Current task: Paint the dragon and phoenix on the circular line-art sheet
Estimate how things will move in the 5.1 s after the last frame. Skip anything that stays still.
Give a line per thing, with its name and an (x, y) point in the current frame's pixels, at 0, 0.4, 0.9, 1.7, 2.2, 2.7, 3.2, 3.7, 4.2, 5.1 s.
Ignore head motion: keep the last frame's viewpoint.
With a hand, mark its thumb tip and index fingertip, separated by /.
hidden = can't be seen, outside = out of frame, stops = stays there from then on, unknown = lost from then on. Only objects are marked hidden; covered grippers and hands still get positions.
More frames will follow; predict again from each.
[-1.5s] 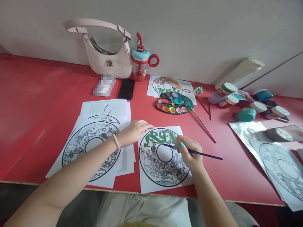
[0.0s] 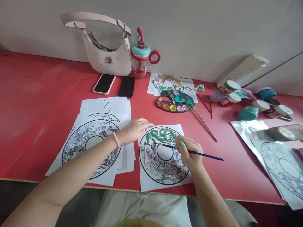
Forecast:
blue-handled paintbrush: (189, 151) (189, 151) (189, 152) (213, 109) (219, 136) (186, 154) (183, 154) (184, 155) (186, 156) (182, 155)
right hand: (178, 141)/(178, 153) (180, 141)/(178, 153) (179, 142)/(178, 155) (206, 105)/(210, 109) (200, 126)/(194, 131) (169, 144)/(171, 150) (169, 146)/(170, 151) (170, 148)/(173, 154) (171, 148)/(174, 154) (170, 147)/(171, 152)

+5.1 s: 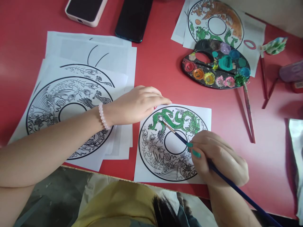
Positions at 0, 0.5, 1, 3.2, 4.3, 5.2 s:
blue-handled paintbrush: (218, 173) (218, 172) (217, 173) (226, 173) hidden hidden
right hand: (192, 147)/(192, 158) (190, 147)/(194, 158) (190, 147)/(193, 160) (197, 146)/(199, 158) unknown

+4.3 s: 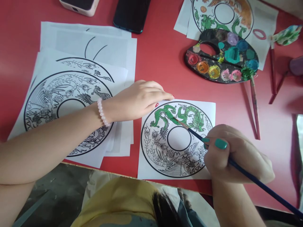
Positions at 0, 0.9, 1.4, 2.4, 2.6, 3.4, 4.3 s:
blue-handled paintbrush: hidden hidden (229, 171) (274, 171) outside outside (237, 164)

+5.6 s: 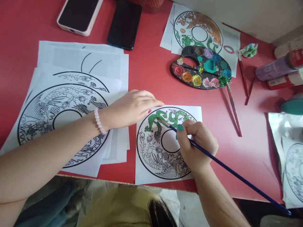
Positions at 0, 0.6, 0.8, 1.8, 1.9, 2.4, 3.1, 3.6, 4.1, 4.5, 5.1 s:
blue-handled paintbrush: (221, 164) (219, 167) (220, 172) (217, 176) (217, 176) (216, 176) (213, 178) (213, 180) (243, 170) (238, 171) (234, 170)
right hand: (178, 127)/(187, 141) (176, 129)/(186, 143) (175, 132)/(186, 146) (171, 140)/(181, 154) (169, 140)/(179, 153) (169, 139)/(180, 153) (167, 141)/(177, 154) (166, 142)/(178, 157) (195, 136)/(193, 149) (188, 137)/(192, 152) (187, 137)/(190, 151)

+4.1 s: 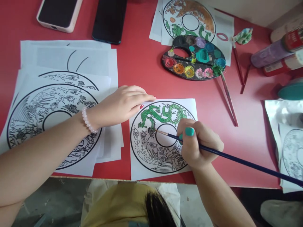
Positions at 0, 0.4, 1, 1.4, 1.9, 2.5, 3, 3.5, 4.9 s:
blue-handled paintbrush: (232, 158) (227, 160) (224, 159) (231, 163) (233, 164) (222, 160) (226, 146) (226, 136) (259, 124)
right hand: (185, 128)/(185, 141) (178, 130)/(183, 144) (178, 130)/(181, 144) (175, 129)/(184, 146) (183, 128)/(187, 146) (182, 129)/(199, 148) (195, 118)/(204, 136) (203, 111)/(211, 130) (256, 100)/(226, 119)

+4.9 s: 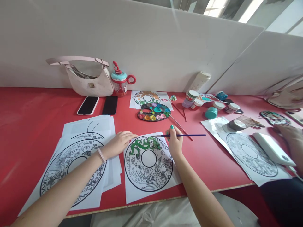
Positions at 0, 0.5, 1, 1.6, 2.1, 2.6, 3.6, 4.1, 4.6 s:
blue-handled paintbrush: (179, 135) (170, 139) (179, 131) (175, 124) (177, 124) (176, 125) (168, 143) stops
right hand: (171, 126)/(170, 136) (157, 132)/(160, 139) (176, 123)/(169, 123) (174, 123)/(172, 122) (176, 125)/(174, 122) (175, 125)/(172, 123) (151, 143)/(157, 148) stops

